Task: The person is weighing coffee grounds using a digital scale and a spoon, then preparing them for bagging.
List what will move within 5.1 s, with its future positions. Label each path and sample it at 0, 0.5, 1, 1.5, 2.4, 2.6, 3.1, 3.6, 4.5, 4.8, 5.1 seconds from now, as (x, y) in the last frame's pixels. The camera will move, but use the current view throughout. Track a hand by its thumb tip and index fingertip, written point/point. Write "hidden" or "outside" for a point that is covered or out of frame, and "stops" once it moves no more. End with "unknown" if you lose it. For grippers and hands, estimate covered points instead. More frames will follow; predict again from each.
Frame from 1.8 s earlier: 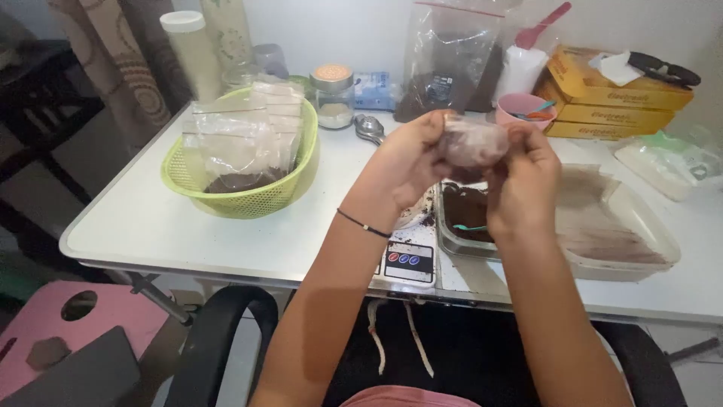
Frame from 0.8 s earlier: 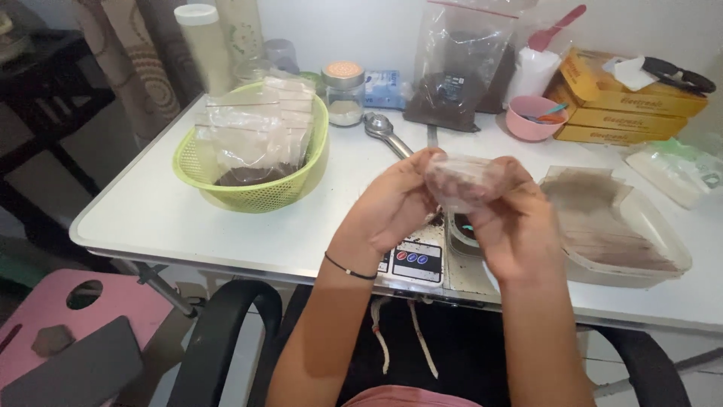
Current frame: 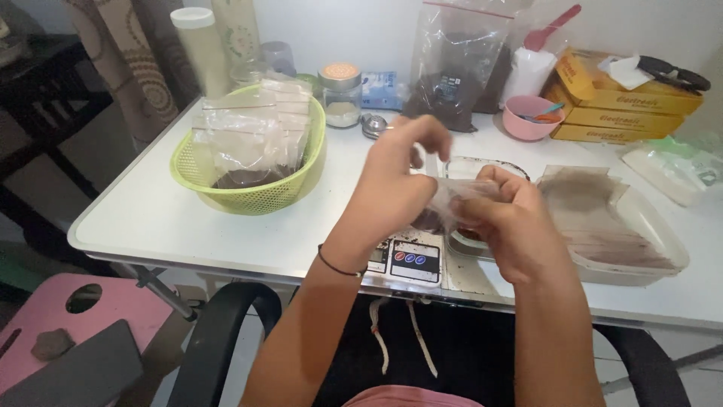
small zip bag of coffee grounds: (452, 206) (459, 220) (418, 204) (418, 210) (462, 169) (456, 160) (442, 174) (429, 186) (446, 204) (394, 178) (332, 179)
left hand: (418, 186)/(450, 157) (441, 187)/(432, 212) (436, 159)/(417, 192) (419, 155)/(401, 185) (457, 154)/(472, 157) (430, 149)/(444, 151) (466, 176)/(416, 146) (401, 151)/(412, 131) (433, 201)/(416, 222) (387, 157)/(380, 176) (331, 168)/(329, 174)
right hand: (453, 201)/(467, 201) (501, 194)/(506, 173) (463, 192)/(449, 193) (467, 223)/(481, 228) (468, 163)/(470, 158) (486, 144)/(480, 157) (509, 198)/(451, 158) (482, 174)/(471, 192) (505, 178)/(491, 177) (491, 198)/(486, 144) (498, 236)/(496, 230)

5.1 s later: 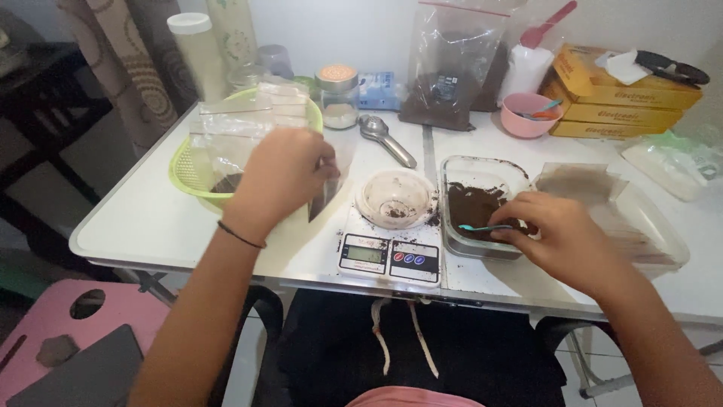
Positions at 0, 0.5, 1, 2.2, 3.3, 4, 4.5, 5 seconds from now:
small zip bag of coffee grounds: (328, 181) hidden hidden (337, 205) stops
teal plastic spoon: (487, 227) (479, 191) (504, 171) (466, 188) (475, 202) (473, 202) (494, 218) hidden
small clear plastic bowl: (398, 199) (398, 199) (400, 201) (452, 197) (469, 216) (467, 216) (432, 198) (479, 252)
left hand: (327, 170)/(325, 176) (362, 197)/(344, 197) (382, 182)/(383, 181) (434, 163)/(438, 161) (448, 177)/(436, 193) (448, 180)/(443, 193) (406, 164)/(414, 174) (480, 206)/(478, 215)
right hand: (495, 235)/(492, 228) (492, 197)/(486, 188) (523, 168)/(520, 163) (495, 205)/(478, 194) (509, 209)/(481, 205) (504, 215)/(477, 209) (503, 207)/(494, 217) (501, 223)/(497, 213)

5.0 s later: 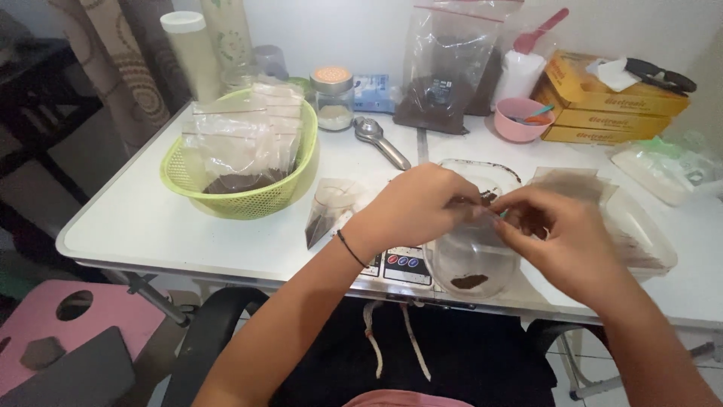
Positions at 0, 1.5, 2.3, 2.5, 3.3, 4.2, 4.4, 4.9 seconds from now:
small zip bag of coffee grounds: (332, 210) (420, 215) (413, 224) (417, 226) (346, 173) (425, 225) (433, 231) (437, 229)
small clear plastic bowl: (473, 256) (481, 170) (436, 191) (441, 189) (409, 218) (388, 196) stops
left hand: (474, 210)/(473, 219) (407, 207)/(417, 222) (419, 222)/(419, 225) (418, 220)/(419, 222) (333, 136)/(342, 152) (390, 208)/(428, 223) (396, 222)/(436, 243) (397, 211)/(433, 228)
right hand: (495, 227)/(491, 217) (515, 191)/(536, 187) (468, 214)/(480, 214) (476, 210)/(491, 210) (436, 233)/(434, 231) (462, 209)/(424, 226) (474, 200)/(428, 220) (471, 216)/(436, 206)

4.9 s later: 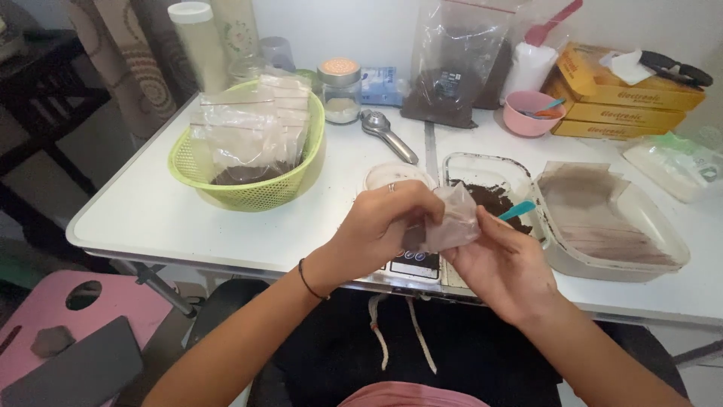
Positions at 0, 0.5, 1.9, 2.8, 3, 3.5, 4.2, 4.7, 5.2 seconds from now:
small zip bag of coffee grounds: (445, 224) (460, 225) (457, 270) (502, 228) (502, 235) (481, 234) (500, 210) (502, 199) (505, 217)
left hand: (405, 206)/(442, 222) (444, 217)/(445, 216) (430, 250)/(451, 256) (494, 276)/(484, 222) (488, 258)/(484, 209) (476, 243)/(456, 245) (461, 227)/(451, 220) (443, 214)/(439, 201) (453, 236)/(447, 214)
right hand: (479, 211)/(443, 201) (483, 217)/(489, 215) (485, 257)/(502, 249) (570, 204)/(594, 195) (552, 210)/(572, 199) (492, 206)/(504, 213) (580, 186)/(574, 173) (585, 181)/(552, 192) (578, 167)/(566, 197)

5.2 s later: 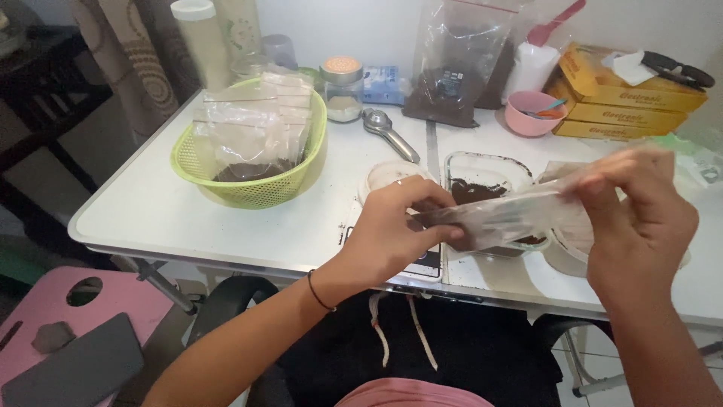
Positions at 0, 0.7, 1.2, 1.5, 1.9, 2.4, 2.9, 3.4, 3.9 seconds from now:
small zip bag of coffee grounds: (511, 216) (473, 226) (464, 223) (459, 214) (451, 216) (457, 215) (472, 221) (461, 232) (458, 230)
left hand: (458, 234)/(452, 212) (460, 219)/(446, 218) (453, 206)/(441, 199) (440, 189)/(435, 187) (433, 182)/(432, 180) (430, 182)/(429, 183) (446, 195)/(445, 194) (443, 203)/(443, 202) (455, 200)/(453, 197)
right hand: (584, 166)/(571, 195) (523, 200)/(515, 193) (512, 198)/(524, 189) (518, 194)/(522, 188) (511, 199)/(514, 197) (520, 194)/(528, 186) (527, 191)/(528, 193) (510, 208)/(510, 210) (505, 213)/(507, 213)

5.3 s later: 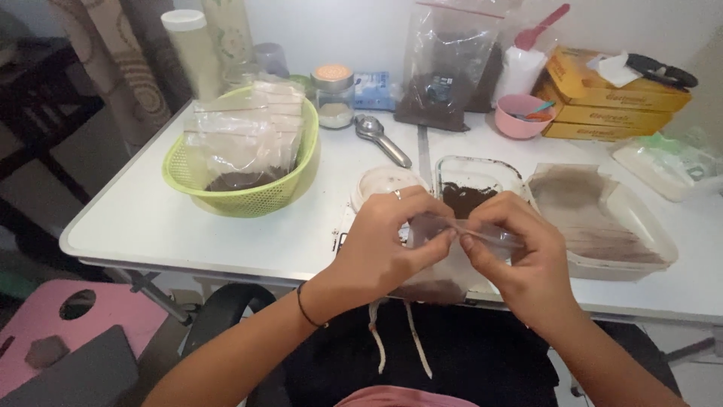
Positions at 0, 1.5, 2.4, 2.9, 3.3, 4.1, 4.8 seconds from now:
small zip bag of coffee grounds: (450, 256) (469, 262) (455, 238) (457, 244) (461, 257) (457, 261) (459, 283)
left hand: (451, 236)/(452, 225) (470, 243)/(480, 237) (448, 211)/(440, 220) (454, 220)/(451, 217) (455, 231)/(453, 228) (466, 248)/(466, 243) (477, 255)/(474, 240)
right hand: (463, 236)/(469, 238) (451, 293)/(452, 285) (512, 221)/(518, 215) (507, 229)/(507, 227) (505, 229)/(507, 231) (478, 247)/(485, 248) (451, 286)/(442, 275)

